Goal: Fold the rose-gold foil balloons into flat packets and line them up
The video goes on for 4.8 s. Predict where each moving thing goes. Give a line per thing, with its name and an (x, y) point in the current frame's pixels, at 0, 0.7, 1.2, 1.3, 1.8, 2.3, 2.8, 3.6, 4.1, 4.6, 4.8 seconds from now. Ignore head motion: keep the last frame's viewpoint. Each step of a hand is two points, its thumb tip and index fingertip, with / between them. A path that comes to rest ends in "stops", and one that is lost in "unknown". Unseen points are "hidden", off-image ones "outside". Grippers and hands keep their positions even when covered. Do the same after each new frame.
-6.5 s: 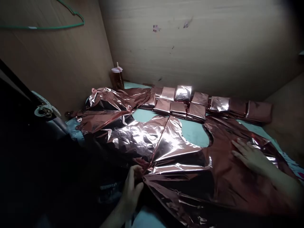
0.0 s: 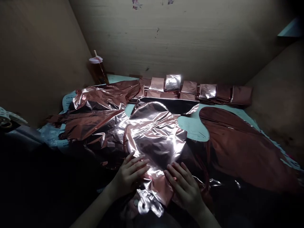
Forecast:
rose-gold foil balloon: (156, 149) (157, 136) (155, 136) (155, 135) (155, 135) (152, 136) (156, 138) (159, 137) (156, 138) (158, 140) (158, 137)
left hand: (142, 172)/(150, 166) (133, 145)/(131, 134) (124, 150)/(119, 139) (123, 148)/(119, 139) (155, 164)/(155, 148) (164, 173)/(168, 153) (170, 158)/(171, 140) (164, 115)/(160, 114) (169, 147)/(170, 128) (133, 148)/(137, 148) (137, 132)/(137, 135)
right hand: (170, 186)/(163, 174) (181, 143)/(182, 151) (180, 142)/(182, 147) (180, 142)/(182, 148) (178, 142)/(180, 145) (157, 126)/(156, 118) (183, 151)/(184, 145) (167, 162)/(167, 147) (168, 162)/(168, 147) (185, 158)/(178, 158) (179, 135)/(179, 140)

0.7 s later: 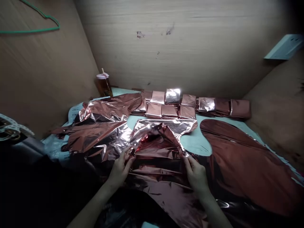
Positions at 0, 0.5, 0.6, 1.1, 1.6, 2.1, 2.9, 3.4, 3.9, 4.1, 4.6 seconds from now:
rose-gold foil balloon: (158, 149) (156, 149) (156, 148) (156, 147) (153, 148) (157, 151) (160, 149) (157, 151) (159, 154) (159, 150) (159, 156)
left hand: (134, 158)/(132, 147) (125, 164)/(120, 151) (124, 162)/(120, 151) (156, 180)/(156, 162) (166, 190)/(169, 168) (172, 174)/(172, 153) (165, 127)/(161, 126) (171, 160)/(171, 140) (134, 161)/(138, 161) (138, 144)/(138, 148) (131, 168)/(132, 166)
right hand: (183, 157)/(185, 166) (182, 156)/(184, 161) (181, 155)/(184, 161) (180, 156)/(182, 159) (158, 138)/(157, 130) (186, 166)/(186, 159) (169, 178)/(169, 160) (170, 177)/(170, 161) (187, 173)/(180, 173) (180, 149)/(181, 153) (189, 182)/(181, 174)

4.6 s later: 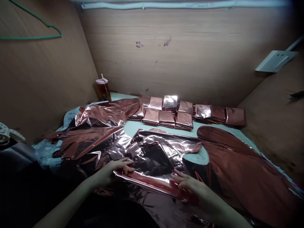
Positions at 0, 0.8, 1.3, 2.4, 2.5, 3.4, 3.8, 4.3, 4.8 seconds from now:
rose-gold foil balloon: (154, 165) (163, 163) (158, 162) (157, 173) (159, 176) (154, 176) (151, 161) (149, 158) (147, 175)
left hand: (125, 177)/(126, 175) (157, 182)/(158, 160) (151, 175)/(155, 160) (134, 167)/(134, 152) (150, 174)/(152, 158) (147, 198)/(153, 174) (143, 180)/(145, 177) (142, 169)/(147, 153) (137, 182)/(144, 174)
right hand: (185, 194)/(177, 185) (182, 166)/(182, 167) (168, 177)/(169, 160) (161, 184)/(152, 178) (160, 183)/(154, 179) (174, 192)/(157, 182) (163, 174)/(162, 181) (157, 169)/(151, 154) (161, 187)/(150, 174)

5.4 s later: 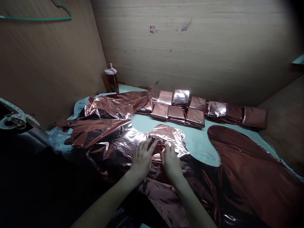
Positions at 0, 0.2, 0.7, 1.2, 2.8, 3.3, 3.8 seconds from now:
rose-gold foil balloon: (158, 149) (157, 150) (154, 150) (166, 124) (178, 109) stops
rose-gold foil balloon: (159, 187) (159, 187) (159, 187) (159, 187) (137, 152) (137, 145) (168, 162)
left hand: (150, 153)/(154, 142) (155, 154)/(160, 142) (146, 148)/(150, 139) (143, 143)/(144, 134) (83, 111)/(78, 112) (141, 126)/(141, 130) (157, 141)/(153, 133)
right hand: (163, 151)/(163, 145) (163, 152)/(162, 146) (148, 163)/(155, 141) (169, 130)/(161, 120) unknown

